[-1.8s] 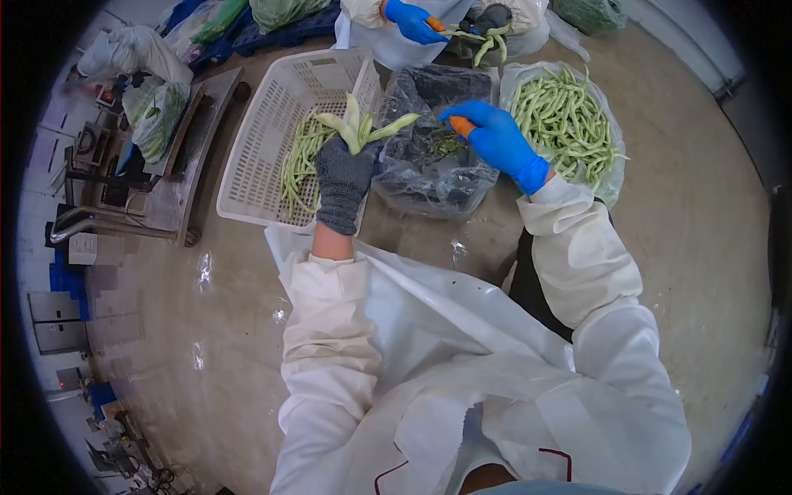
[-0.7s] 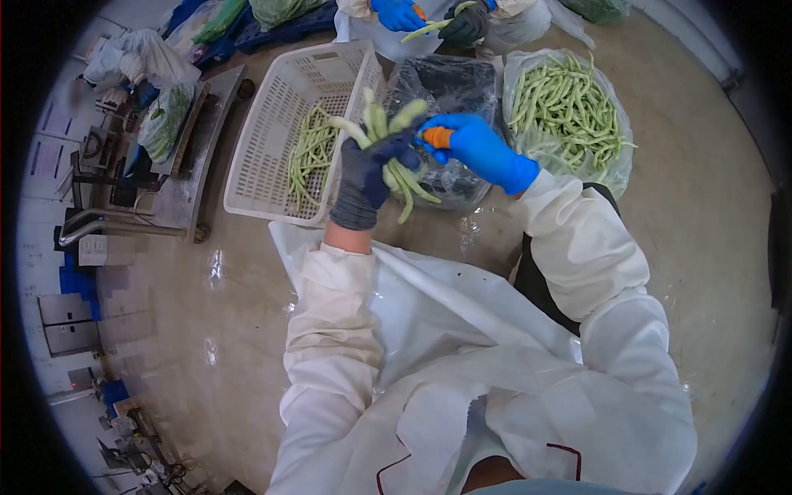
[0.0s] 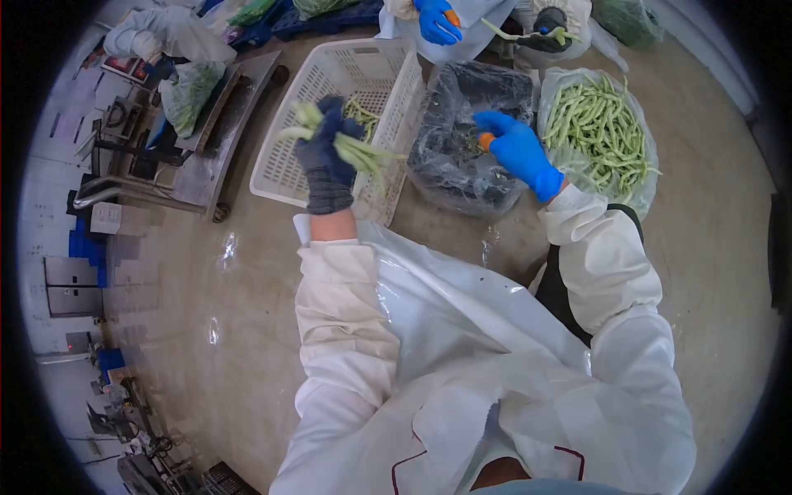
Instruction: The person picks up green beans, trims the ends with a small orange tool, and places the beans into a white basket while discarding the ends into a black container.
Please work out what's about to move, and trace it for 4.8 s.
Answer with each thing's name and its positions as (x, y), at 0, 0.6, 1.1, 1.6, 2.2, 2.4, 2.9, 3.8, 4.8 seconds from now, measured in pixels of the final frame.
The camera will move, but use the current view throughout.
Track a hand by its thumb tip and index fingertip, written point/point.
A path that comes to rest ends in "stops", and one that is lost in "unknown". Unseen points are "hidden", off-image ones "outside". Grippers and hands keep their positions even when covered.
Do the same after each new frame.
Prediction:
small orange trimming tool: (486, 141) (481, 145) (483, 154) (492, 133) (469, 165) (496, 147) (475, 162) hidden (478, 157)
bunch of green beans: (337, 139) (440, 151) (434, 141) (391, 129) (383, 138) (339, 116) (443, 138) (338, 148) (404, 135)
left hand: (336, 114)/(330, 102) (469, 165)/(468, 148) (450, 158)/(441, 143) (414, 112)/(414, 99) (384, 107)/(384, 101) (368, 110)/(366, 106) (452, 155)/(440, 147) (341, 115)/(336, 106) (428, 122)/(436, 107)
right hand: (483, 139)/(478, 117) (477, 144)/(469, 131) (484, 151)/(475, 142) (493, 139)/(484, 130) (467, 169)/(458, 161) (498, 149)/(490, 141) (478, 158)/(477, 148) (501, 199)/(498, 185) (471, 158)/(470, 142)

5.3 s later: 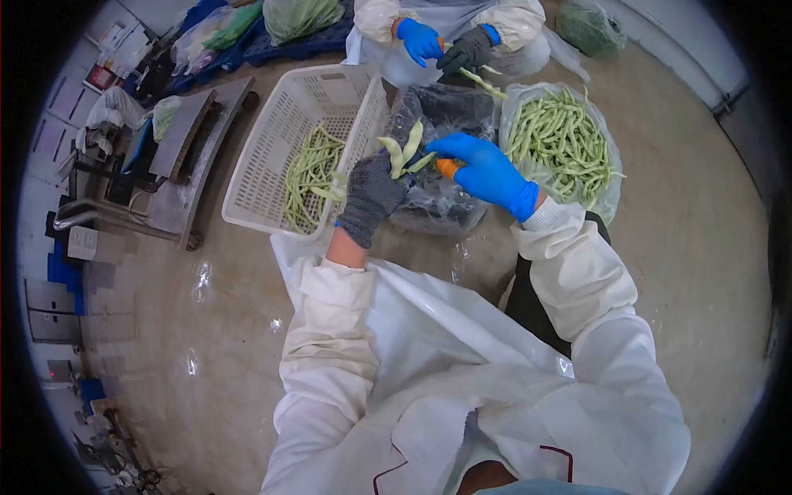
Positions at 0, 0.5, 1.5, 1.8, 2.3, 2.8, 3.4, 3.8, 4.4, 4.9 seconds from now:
small orange trimming tool: (447, 167) (450, 155) (418, 171) (438, 167) (449, 164) (455, 164) (463, 144) (448, 151) (451, 159) (447, 152)
bunch of green beans: (398, 161) (399, 156) (353, 162) (370, 153) (376, 155) (356, 154) (321, 153) (399, 172) (378, 165) (377, 172)
left hand: (409, 180)/(399, 161) (425, 170)/(420, 152) (336, 135)/(342, 113) (388, 163)/(381, 145) (394, 169)/(385, 162) (374, 149)/(369, 130) (348, 144)/(345, 123) (422, 196)/(432, 180) (402, 164)/(407, 147) (388, 159)/(395, 130)
right hand: (444, 167)/(431, 144) (445, 155)/(434, 148) (411, 173)/(403, 159) (435, 167)/(429, 154) (447, 160)/(433, 150) (451, 164)/(449, 164) (462, 136)/(458, 110) (441, 147)/(426, 133) (444, 158)/(433, 151) (447, 149)/(434, 151)

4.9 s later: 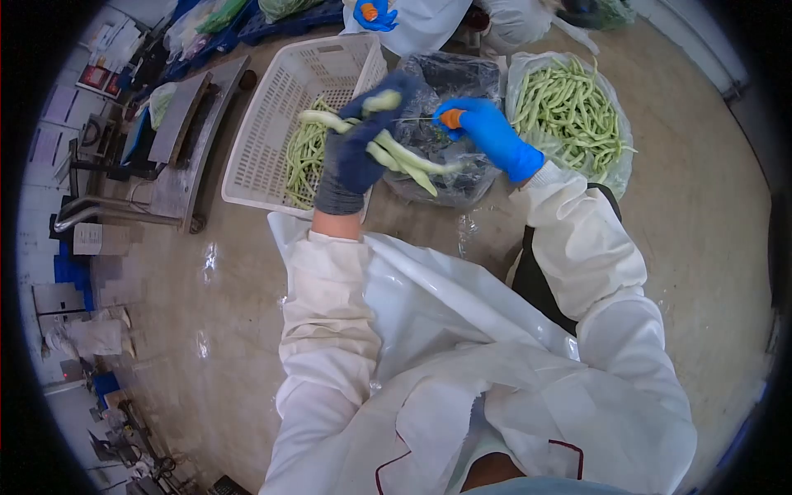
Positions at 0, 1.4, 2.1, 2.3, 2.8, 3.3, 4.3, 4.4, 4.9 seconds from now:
small orange trimming tool: (450, 119) (454, 110) (449, 136) (448, 138) (460, 124) (481, 119) (427, 166) (438, 150) (448, 141)
bunch of green beans: (375, 141) (342, 134) (395, 129) (406, 131) (354, 128) (218, 164) (363, 115) (370, 115) (417, 133)
left hand: (386, 127)/(393, 97) (361, 122)/(361, 96) (398, 141)/(383, 131) (407, 144)/(393, 137) (366, 103)/(373, 98) (230, 132)/(222, 137) (401, 107)/(407, 102) (406, 117)/(407, 111) (412, 144)/(404, 129)
right hand: (450, 116)/(436, 118) (445, 104)/(439, 106) (446, 132)/(436, 116) (453, 137)/(441, 124) (459, 124)/(454, 127) (479, 113)/(482, 99) (427, 161)/(418, 140) (432, 147)/(422, 122) (445, 139)/(441, 131)

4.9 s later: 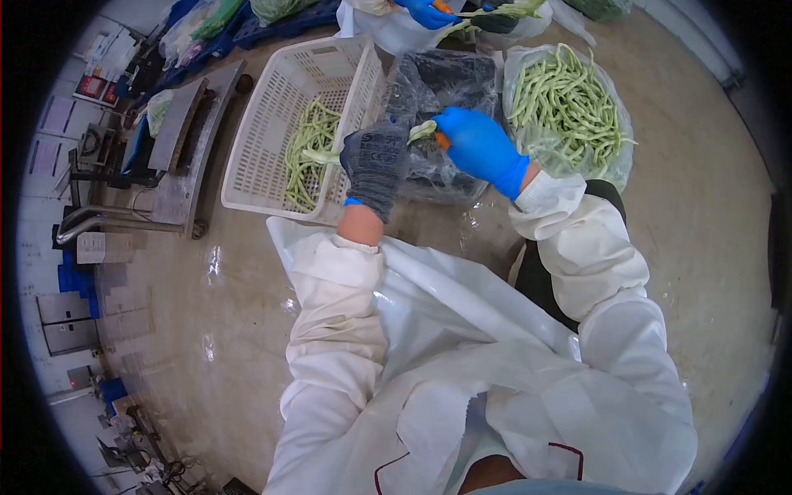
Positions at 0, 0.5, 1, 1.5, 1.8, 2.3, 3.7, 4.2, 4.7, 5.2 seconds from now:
small orange trimming tool: (442, 140) (448, 129) (421, 143) (433, 140) (443, 132) (458, 121) (445, 152) (443, 134) (432, 117) (445, 112)
bunch of green beans: (411, 134) (347, 128) (340, 135) (405, 121) (390, 127) (380, 119) (394, 144) (347, 129) (300, 132) (337, 136)
left hand: (406, 144)/(397, 130) (364, 109)/(360, 101) (330, 105)/(332, 91) (406, 141)/(398, 132) (382, 130)/(365, 97) (389, 129)/(378, 115) (399, 152)/(403, 130) (322, 96)/(331, 77) (264, 107)/(269, 87) (316, 106)/(324, 89)
right hand: (439, 139)/(435, 130) (447, 133)/(438, 124) (412, 142)/(401, 124) (425, 138)/(416, 132) (438, 128)/(431, 119) (449, 120)/(440, 122) (445, 149)/(435, 145) (444, 135)/(434, 139) (426, 118)/(424, 100) (435, 104)/(427, 107)

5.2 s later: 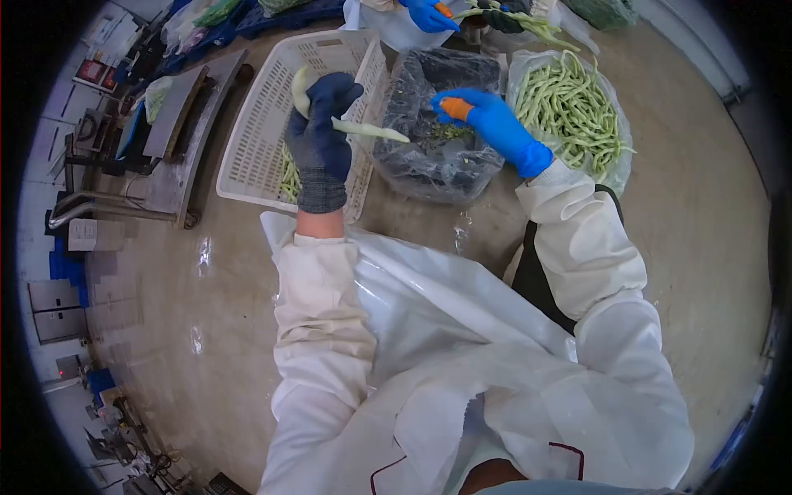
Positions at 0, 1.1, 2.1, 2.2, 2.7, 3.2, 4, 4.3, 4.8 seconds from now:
small orange trimming tool: (455, 109) (452, 124) (470, 119) (471, 118) (457, 105) (459, 112) (448, 109) (438, 133) (478, 117)
bunch of green beans: (345, 126) (406, 124) (274, 132) (292, 128) (408, 126) (422, 132) (372, 117) (387, 127) (313, 131)
left hand: (327, 94)/(336, 78) (411, 133)/(395, 129) (250, 113)/(249, 104) (272, 107)/(272, 100) (421, 131)/(402, 116) (434, 142)/(420, 122) (392, 126)/(379, 116) (404, 122)/(397, 115) (321, 109)/(313, 105)
right hand: (446, 101)/(437, 103) (453, 125)/(432, 103) (482, 134)/(481, 131) (476, 110)/(472, 102) (453, 102)/(439, 105) (459, 110)/(445, 108) (441, 109)/(429, 100) (429, 134)/(421, 127) (473, 107)/(469, 93)

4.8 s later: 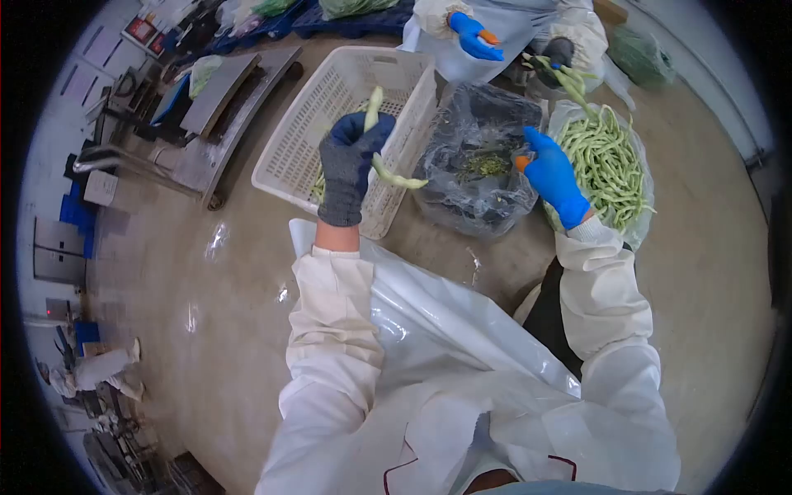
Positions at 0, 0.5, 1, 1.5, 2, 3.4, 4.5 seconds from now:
small orange trimming tool: (522, 162) (494, 166) (512, 239) (507, 186) (498, 237) (599, 177) (552, 132)
bunch of green beans: (375, 146) (454, 167) (371, 151) hidden hidden hidden hidden
handful of green beans: hidden hidden hidden hidden hidden (604, 164) (557, 128)
left hand: (387, 127)/(379, 121) (473, 178)/(465, 165) (362, 111)/(370, 115) (420, 138)/(397, 111) (496, 250)/(502, 228) (464, 235)/(454, 210) (463, 156)/(487, 172)
right hand: (520, 152)/(518, 138) (489, 164)/(484, 156) (508, 242)/(491, 231) (505, 187)/(506, 168) (497, 237)/(498, 238) (596, 172)/(596, 174) (549, 129)/(545, 125)

